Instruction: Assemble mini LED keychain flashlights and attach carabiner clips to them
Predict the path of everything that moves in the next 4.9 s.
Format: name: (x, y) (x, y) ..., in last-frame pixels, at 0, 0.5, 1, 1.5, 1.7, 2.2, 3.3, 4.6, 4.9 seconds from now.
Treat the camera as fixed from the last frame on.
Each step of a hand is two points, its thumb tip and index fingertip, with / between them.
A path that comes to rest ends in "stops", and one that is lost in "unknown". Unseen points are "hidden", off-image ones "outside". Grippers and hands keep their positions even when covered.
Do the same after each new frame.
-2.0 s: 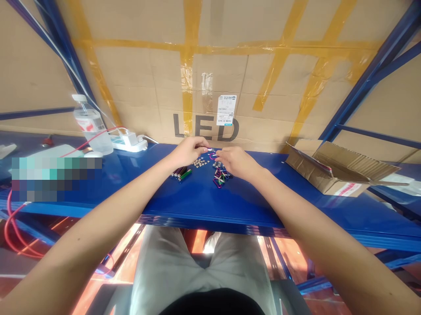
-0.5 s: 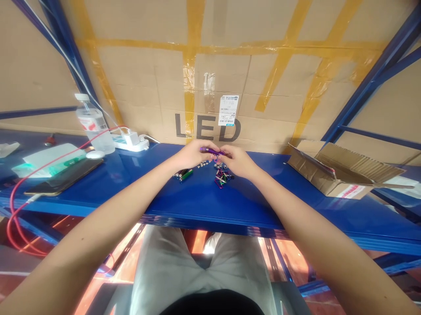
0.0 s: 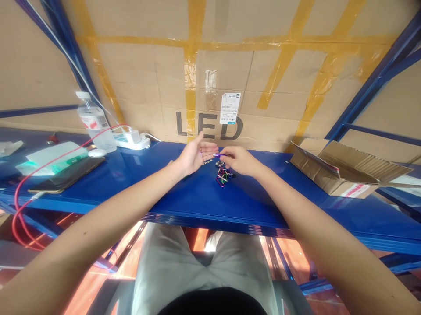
purple mini flashlight: (222, 155) (218, 158) (214, 161) (213, 161) (213, 161) (217, 160) (219, 159) (199, 146) (200, 147)
left hand: (210, 135)/(218, 147) (199, 132)/(217, 144) (199, 131)/(218, 145) (198, 132)/(218, 145) (197, 132)/(218, 145) (197, 131)/(218, 145) (198, 131)/(217, 144) (197, 149)/(195, 147) (198, 149)/(196, 144)
right hand: (220, 158)/(219, 161) (221, 159)/(217, 167) (217, 162)/(217, 173) (216, 163)/(213, 172) (216, 163)/(213, 173) (215, 162)/(212, 169) (217, 162)/(211, 164) (232, 150)/(229, 152) (230, 156)/(227, 158)

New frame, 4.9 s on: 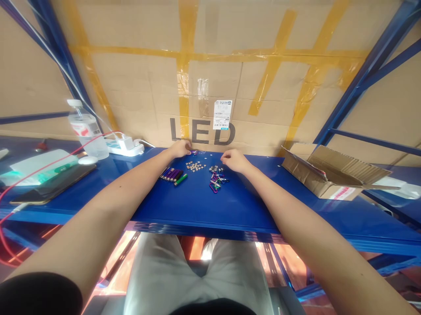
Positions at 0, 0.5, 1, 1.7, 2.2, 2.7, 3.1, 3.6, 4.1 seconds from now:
green mini flashlight: (181, 179) (181, 179) (181, 179) (208, 164) (213, 157) (211, 158) (209, 158) stops
left hand: (193, 154)/(191, 150) (186, 163)/(184, 163) (190, 180)/(192, 177) (206, 155)/(205, 156) (193, 173)/(196, 172) (195, 169)/(196, 171) (207, 153)/(208, 155) (209, 157)/(209, 157) (196, 159)/(198, 160)
right hand: (224, 161)/(221, 163) (219, 162)/(216, 165) (222, 159)/(219, 162) (206, 161)/(207, 164) (213, 160)/(213, 162) (212, 161)/(212, 163) (209, 161)/(207, 162) stops

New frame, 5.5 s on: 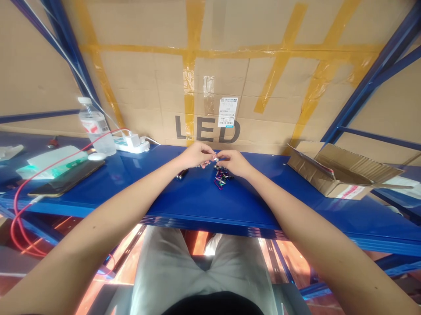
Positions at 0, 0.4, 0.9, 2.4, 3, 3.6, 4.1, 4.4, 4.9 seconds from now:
left hand: (214, 158)/(215, 160) (217, 157)/(219, 160) (214, 157)/(219, 158) (204, 166)/(204, 169) (218, 155)/(218, 160) (209, 148)/(211, 151) (214, 168)/(217, 170) (209, 163)/(214, 164) (218, 154)/(217, 152)

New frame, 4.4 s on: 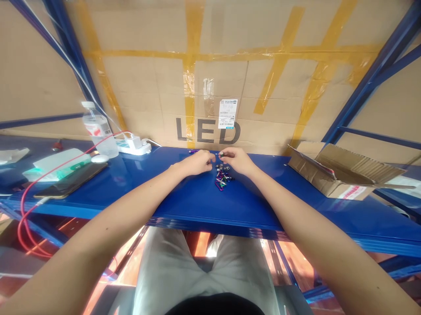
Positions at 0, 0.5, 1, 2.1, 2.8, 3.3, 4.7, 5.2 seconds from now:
left hand: (210, 165)/(214, 165) (218, 155)/(218, 153) (218, 158)/(214, 160) (218, 155)/(223, 148) (213, 153)/(217, 155) (216, 150)/(214, 155) stops

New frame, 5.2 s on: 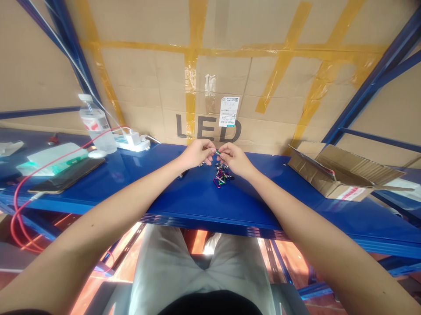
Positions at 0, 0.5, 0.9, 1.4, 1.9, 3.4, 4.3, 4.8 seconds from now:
right hand: (218, 155)/(220, 152) (216, 153)/(221, 159) (217, 154)/(222, 153) (218, 146)/(223, 154) (217, 148)/(222, 153) (216, 152)/(223, 153) (215, 155)/(224, 151) (219, 144)/(223, 156)

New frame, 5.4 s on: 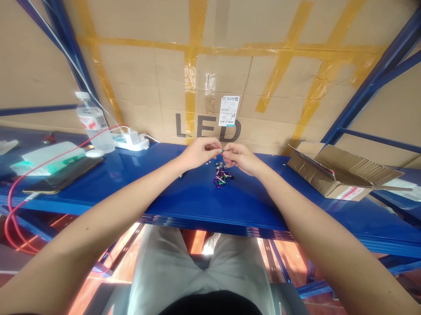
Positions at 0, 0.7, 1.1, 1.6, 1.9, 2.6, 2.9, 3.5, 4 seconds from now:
green mini flashlight: (224, 152) (222, 152) (223, 152) (223, 151) (219, 160) (213, 158) stops
left hand: (220, 151)/(221, 153) (218, 155)/(219, 155) (222, 151)/(220, 155) (219, 150)/(220, 151) (218, 149)/(221, 151) (209, 143)/(209, 145) (213, 149)/(210, 147) (218, 154)/(219, 149) (213, 150)/(213, 150)
right hand: (219, 154)/(227, 155) (218, 157)/(224, 158) (219, 152)/(225, 155) (220, 150)/(222, 152) (217, 154)/(218, 152) (212, 155)/(216, 154) (209, 156)/(211, 156) (212, 149)/(220, 153) (222, 150)/(222, 148)

